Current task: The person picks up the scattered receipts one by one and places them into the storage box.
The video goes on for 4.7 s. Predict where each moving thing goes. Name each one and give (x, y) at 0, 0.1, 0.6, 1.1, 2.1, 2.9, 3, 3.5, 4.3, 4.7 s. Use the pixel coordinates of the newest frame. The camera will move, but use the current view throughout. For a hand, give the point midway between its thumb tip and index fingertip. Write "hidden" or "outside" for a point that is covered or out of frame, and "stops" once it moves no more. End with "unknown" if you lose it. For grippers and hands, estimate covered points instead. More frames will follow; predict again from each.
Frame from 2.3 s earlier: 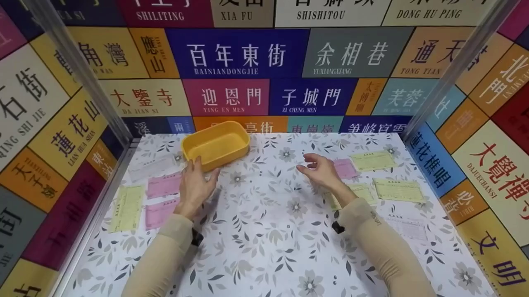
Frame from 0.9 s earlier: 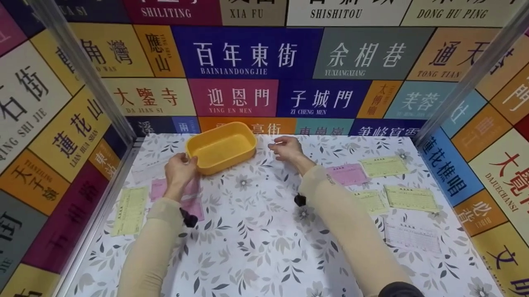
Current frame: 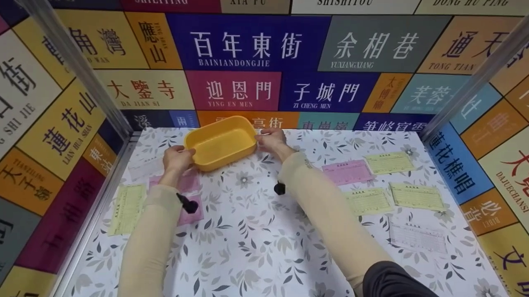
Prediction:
yellow plastic storage box: (221, 144) (221, 144) (222, 143) (223, 145) (228, 151) (239, 157) (240, 157) (248, 162) (258, 168) (265, 172)
left hand: (195, 146) (194, 147) (195, 150) (197, 151) (201, 156) (212, 158) (213, 158) (220, 161) (229, 165) (235, 168)
right hand: (263, 131) (262, 131) (260, 133) (262, 135) (268, 142) (280, 151) (282, 152) (288, 159) (298, 170) (305, 176)

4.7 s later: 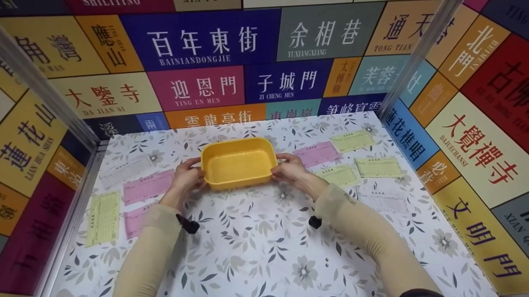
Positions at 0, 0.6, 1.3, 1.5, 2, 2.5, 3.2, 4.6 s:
yellow plastic storage box: (239, 163) (245, 169) stops
left hand: (209, 163) (214, 167) stops
right hand: (277, 161) (284, 169) (303, 157) (310, 152) (325, 146) (330, 143) (326, 144) (332, 146)

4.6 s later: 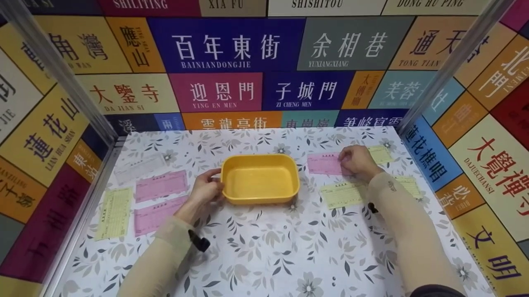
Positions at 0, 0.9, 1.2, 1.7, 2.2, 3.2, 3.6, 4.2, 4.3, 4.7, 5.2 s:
pink receipt: (328, 164) (327, 163) (325, 161) (318, 156) (309, 153) (267, 169) (259, 173) (258, 181) stops
right hand: (348, 159) (345, 153) (343, 151) (336, 147) (330, 142) (287, 156) (277, 162) (273, 169) (273, 169) (274, 169) (277, 165)

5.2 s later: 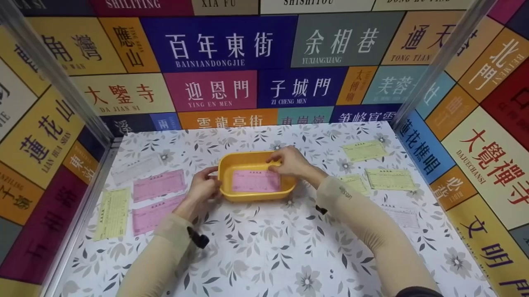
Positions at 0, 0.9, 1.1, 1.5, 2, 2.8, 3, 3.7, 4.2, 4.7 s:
right hand: (273, 162) (293, 156) (299, 156) (309, 157) (324, 158) (347, 162) (351, 164) (356, 171) stops

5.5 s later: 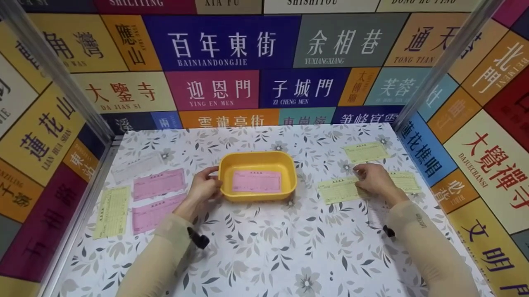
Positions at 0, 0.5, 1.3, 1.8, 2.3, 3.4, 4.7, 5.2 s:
pale yellow receipt: (340, 191) (340, 191) (340, 191) (341, 191) (341, 191) (341, 181) (342, 164) (335, 160)
right hand: (359, 173) (359, 173) (359, 173) (360, 175) (361, 178) (362, 167) (366, 155) (360, 151)

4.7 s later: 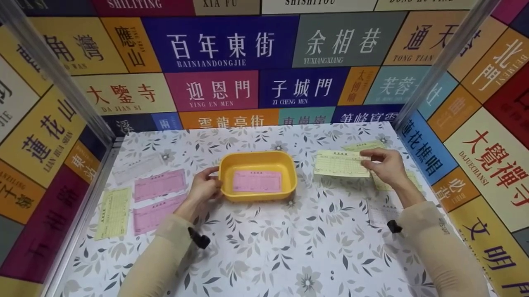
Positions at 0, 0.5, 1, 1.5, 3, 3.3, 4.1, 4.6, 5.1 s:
pale yellow receipt: (342, 163) (335, 159) (327, 156) (308, 155) (255, 175) (255, 180) stops
right hand: (365, 154) (360, 150) (351, 147) (332, 145) (275, 162) (275, 166) (286, 163) (295, 161) (309, 160)

